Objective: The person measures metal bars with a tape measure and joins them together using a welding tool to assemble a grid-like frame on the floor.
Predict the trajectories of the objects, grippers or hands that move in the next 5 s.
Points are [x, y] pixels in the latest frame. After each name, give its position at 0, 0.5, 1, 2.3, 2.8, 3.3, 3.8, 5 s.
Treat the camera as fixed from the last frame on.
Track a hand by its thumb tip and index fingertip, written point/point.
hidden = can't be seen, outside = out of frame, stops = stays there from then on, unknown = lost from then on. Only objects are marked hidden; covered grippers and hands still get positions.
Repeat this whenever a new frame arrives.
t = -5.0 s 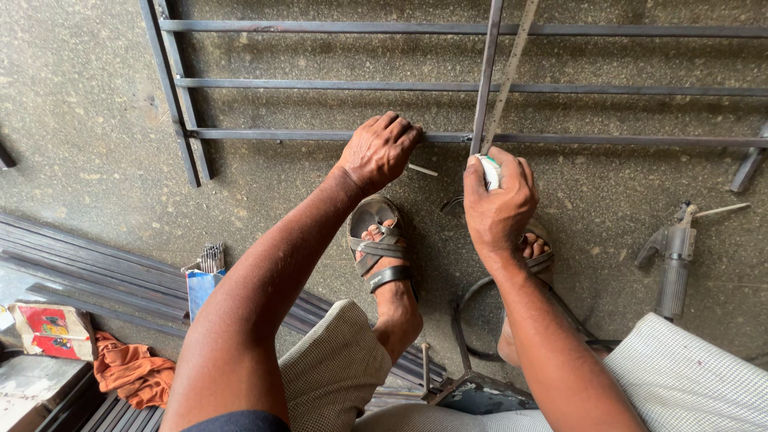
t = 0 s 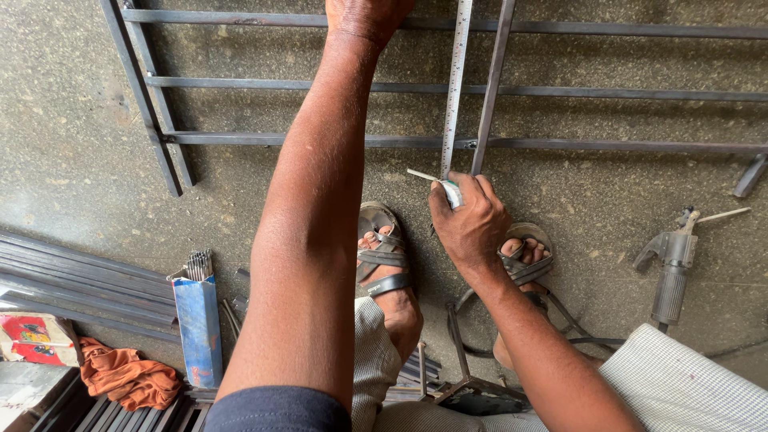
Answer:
white and green tape measure: [451, 193] [452, 198] hidden [135, 207] [120, 213] [134, 220] hidden [453, 195]
right hand: [435, 185]/[452, 178] [428, 191]/[446, 186] [303, 303]/[315, 290] [98, 196]/[131, 183] [81, 205]/[113, 193] [105, 219]/[130, 206] [316, 278]/[333, 270] [435, 189]/[454, 182]

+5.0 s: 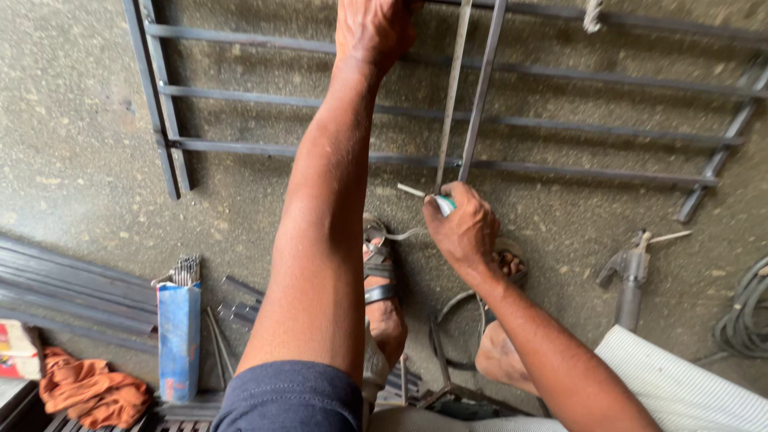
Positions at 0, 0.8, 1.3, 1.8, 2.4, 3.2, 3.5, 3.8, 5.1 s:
white and green tape measure: [444, 205] [443, 202] [520, 194] [535, 226] [535, 226] [535, 226] [535, 226] [535, 226] hidden
grey welding electrode holder: [632, 274] [632, 274] [632, 274] [632, 274] [701, 243] [554, 121] [668, 272] [671, 281] [671, 281]
right hand: [429, 199]/[445, 194] [432, 197]/[446, 194] [525, 180]/[553, 163] [626, 238]/[670, 250] [684, 241]/[728, 256] [535, 139]/[601, 101] [639, 263]/[686, 277] [610, 225]/[670, 233] unknown

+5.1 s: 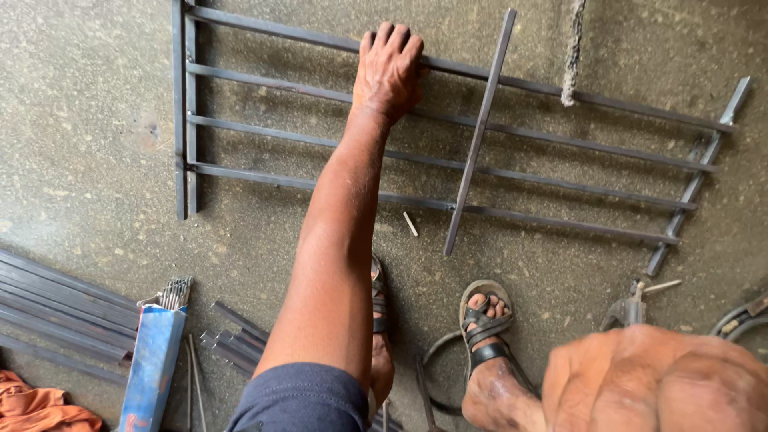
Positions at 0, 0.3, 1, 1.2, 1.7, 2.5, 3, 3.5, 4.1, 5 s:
white and green tape measure: hidden [564, 233] outside outside [571, 29] [564, 40] [549, 209] [552, 286] stops
grey welding electrode holder: [628, 314] [628, 314] [628, 314] [628, 314] [628, 314] [628, 314] [628, 314] [628, 314] [694, 328] [476, 153]
left hand: [417, 67]/[416, 46] [405, 58]/[409, 36] [414, 65]/[418, 27] [432, 57]/[428, 32] [448, 56]/[443, 37] [456, 51]/[449, 42] [447, 58]/[441, 45] [442, 59]/[436, 50] [433, 64]/[426, 47] [412, 67]/[416, 45]

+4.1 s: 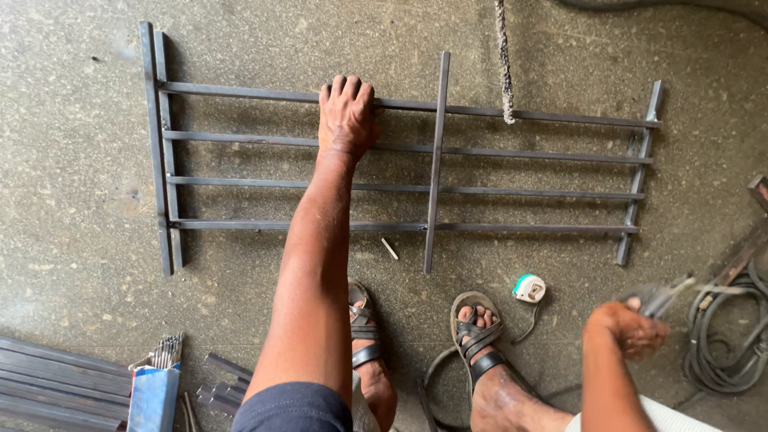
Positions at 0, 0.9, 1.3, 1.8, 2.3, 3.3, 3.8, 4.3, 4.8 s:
grey welding electrode holder: [648, 305] [419, 178] stops
left hand: [377, 108]/[368, 96] [361, 113]/[360, 95] [359, 115]/[359, 93] [361, 113]/[358, 93] [359, 113]/[358, 97] [361, 116]/[361, 89] [360, 107]/[361, 86] [370, 109]/[361, 95] [357, 110]/[359, 98]
right hand: [635, 300]/[656, 320] [417, 198]/[436, 162] [415, 198]/[436, 165] [418, 200]/[440, 166] [419, 197]/[441, 162] [418, 201]/[433, 168] stops

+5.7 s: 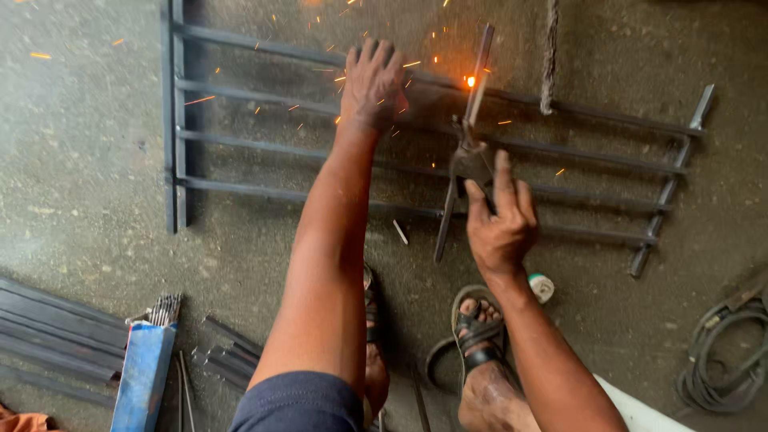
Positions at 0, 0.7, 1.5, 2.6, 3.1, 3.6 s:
white and green tape measure: [541, 288] [541, 288] [541, 288] hidden hidden [499, 351]
grey welding electrode holder: [474, 166] [719, 275] [722, 311] hidden hidden hidden
left hand: [400, 82]/[401, 58] [411, 77]/[405, 65] [482, 85]/[477, 83] outside outside outside
right hand: [474, 183]/[508, 154] [698, 272]/[722, 281] [710, 309]/[733, 326] outside outside outside

